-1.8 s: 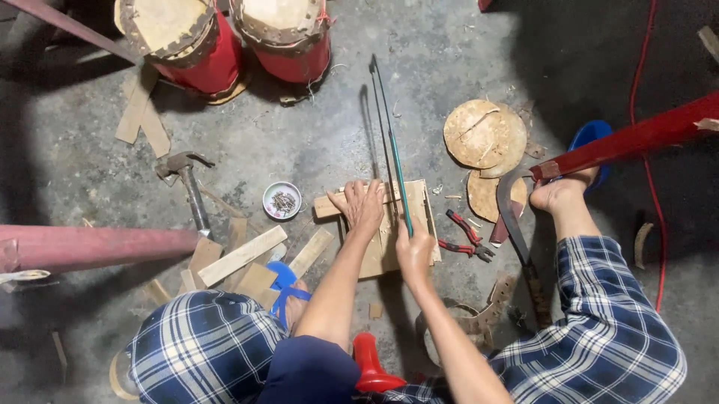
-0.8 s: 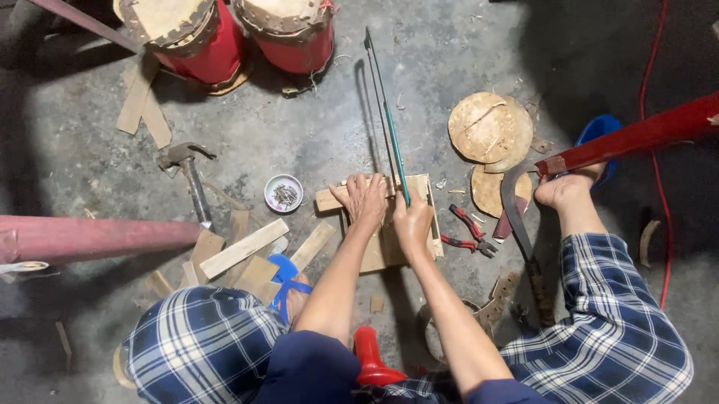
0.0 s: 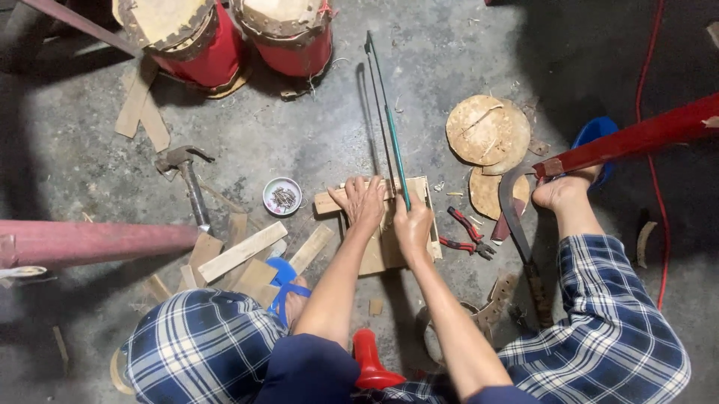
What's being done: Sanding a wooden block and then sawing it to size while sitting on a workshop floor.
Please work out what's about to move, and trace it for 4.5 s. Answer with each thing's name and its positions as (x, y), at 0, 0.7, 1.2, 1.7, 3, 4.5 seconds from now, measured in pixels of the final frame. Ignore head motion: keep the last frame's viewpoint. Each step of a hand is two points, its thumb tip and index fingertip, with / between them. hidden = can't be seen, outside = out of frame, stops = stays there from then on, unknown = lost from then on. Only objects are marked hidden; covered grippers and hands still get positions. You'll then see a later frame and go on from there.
hacksaw with teal frame: (390, 127) (387, 127) (395, 138) (396, 151) (409, 157) (398, 158)
pale wooden slat with a slot: (357, 196) (358, 198) (358, 198) (357, 196) (374, 192) (356, 196)
left hand: (381, 188)/(379, 180) (382, 189)/(380, 183) (381, 189)/(379, 183) (382, 187)/(379, 180) (361, 191)/(355, 184) (379, 190)/(377, 181)
right hand: (400, 195)/(396, 199) (399, 193)/(397, 194) (402, 207)/(399, 204) (402, 224)/(400, 224) (423, 228)/(420, 224) (400, 228)/(398, 229)

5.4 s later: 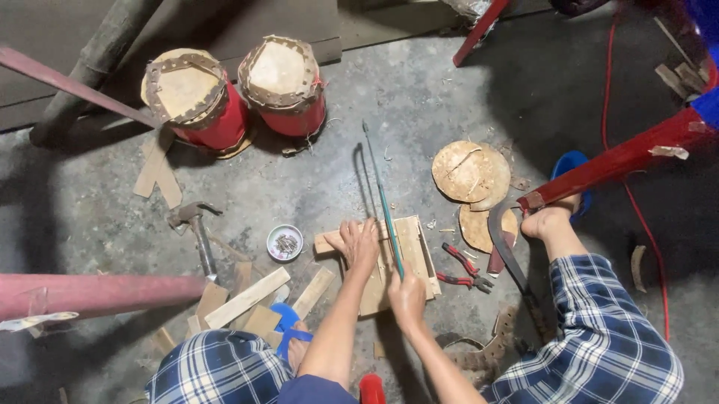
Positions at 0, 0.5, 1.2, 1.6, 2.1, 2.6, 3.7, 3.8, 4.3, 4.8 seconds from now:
hacksaw with teal frame: (383, 204) (381, 195) (384, 203) (385, 203) (379, 186) (377, 182) (379, 179) (382, 181) (386, 198) (385, 192)
right hand: (395, 268)/(393, 268) (394, 257)/(393, 260) (394, 265)/(390, 266) (391, 266)/(392, 267) (390, 247)/(390, 248) (389, 240)/(388, 241) (391, 240)/(391, 242) (392, 240)/(391, 241) (396, 260)/(394, 261) (392, 253)/(391, 256)

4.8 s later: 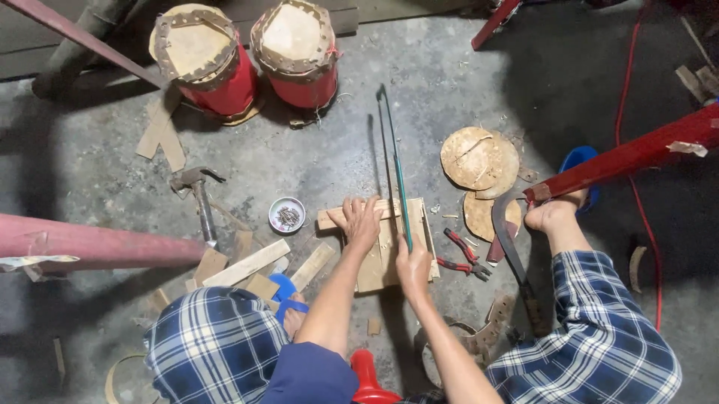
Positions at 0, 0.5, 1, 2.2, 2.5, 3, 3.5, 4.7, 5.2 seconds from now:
hacksaw with teal frame: (398, 175) (397, 186) (395, 174) (398, 163) (400, 158) (400, 157) (395, 172) (397, 166) (397, 183)
left hand: (378, 210)/(376, 199) (379, 211)/(378, 201) (379, 212)/(378, 200) (385, 215)/(378, 201) (388, 217)/(380, 199) (390, 222)/(381, 200) (383, 209)/(377, 201) stops
right hand: (400, 236)/(398, 240) (401, 248)/(400, 251) (400, 237)/(399, 241) (403, 227)/(400, 230) (407, 226)/(404, 228) (404, 219)/(400, 221) (401, 236)/(398, 236) (401, 232)/(402, 234) (402, 244)/(401, 246)

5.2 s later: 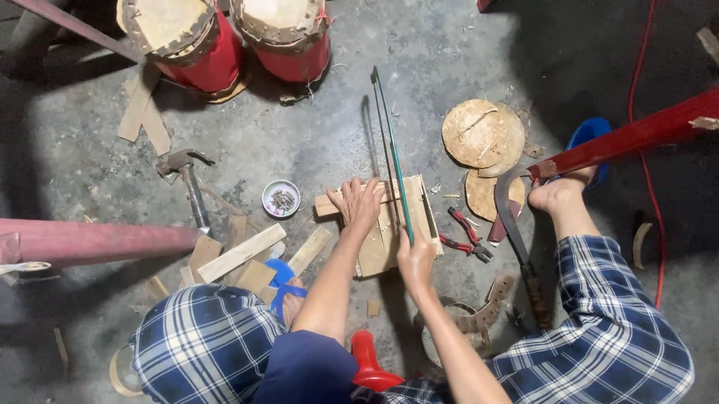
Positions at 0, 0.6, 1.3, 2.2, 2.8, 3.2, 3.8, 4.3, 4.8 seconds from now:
hacksaw with teal frame: (394, 162) (386, 132) (391, 152) (391, 137) (395, 161) (396, 164) (388, 136) (391, 138) (396, 163)
right hand: (400, 227)/(399, 229) (398, 200)/(396, 204) (399, 221)/(400, 221) (401, 205)/(401, 208) (402, 229)/(402, 229) (404, 230)/(404, 232) (397, 203)/(397, 207) (399, 208)/(398, 211) (403, 230)/(400, 231)

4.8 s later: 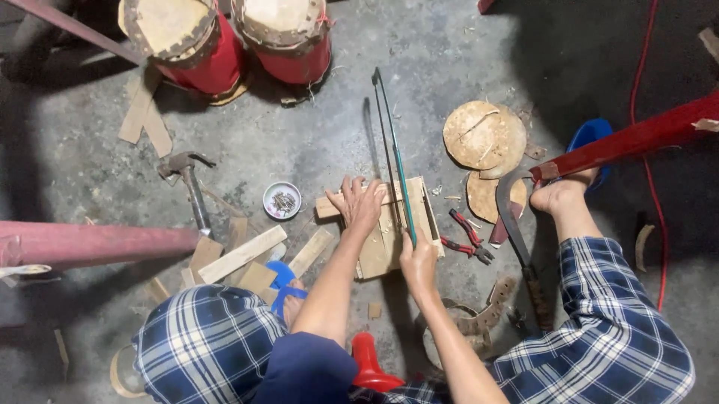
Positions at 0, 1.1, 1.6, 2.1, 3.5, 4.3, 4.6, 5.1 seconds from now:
hacksaw with teal frame: (398, 165) (411, 163) (407, 164) (407, 161) (400, 173) (400, 161) (398, 142) (404, 164)
left hand: (381, 192)/(378, 184) (359, 222)/(347, 215) (335, 205)/(320, 192) (350, 203)/(333, 186) (383, 193)/(377, 184) stops
right hand: (405, 232)/(403, 233) (412, 231)/(409, 232) (413, 230)/(410, 231) (417, 228)/(413, 229) (407, 237)/(405, 239) (403, 228)/(404, 227) (404, 208)/(403, 208) (407, 228)/(406, 231)

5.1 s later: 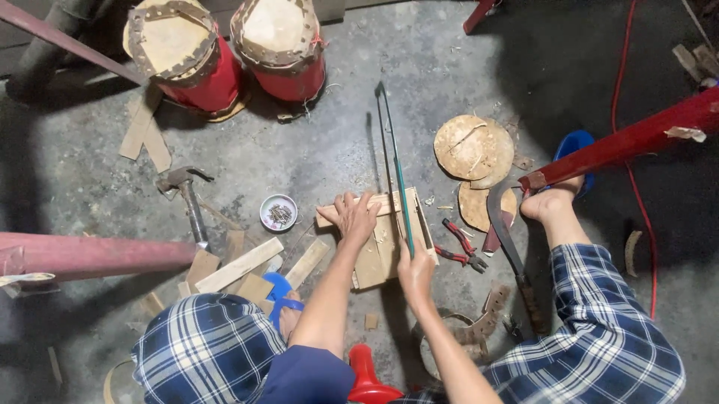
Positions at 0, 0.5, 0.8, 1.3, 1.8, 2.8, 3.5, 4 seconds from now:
hacksaw with teal frame: (398, 177) (393, 181) (397, 179) (396, 184) (390, 165) (394, 159) (398, 161) (395, 154)
right hand: (401, 240)/(401, 243) (402, 245)/(402, 249) (402, 244)/(401, 247) (401, 245)/(400, 248) (397, 231)/(397, 234) (400, 223)/(401, 225) (400, 225)/(399, 228) (401, 216)/(400, 220)

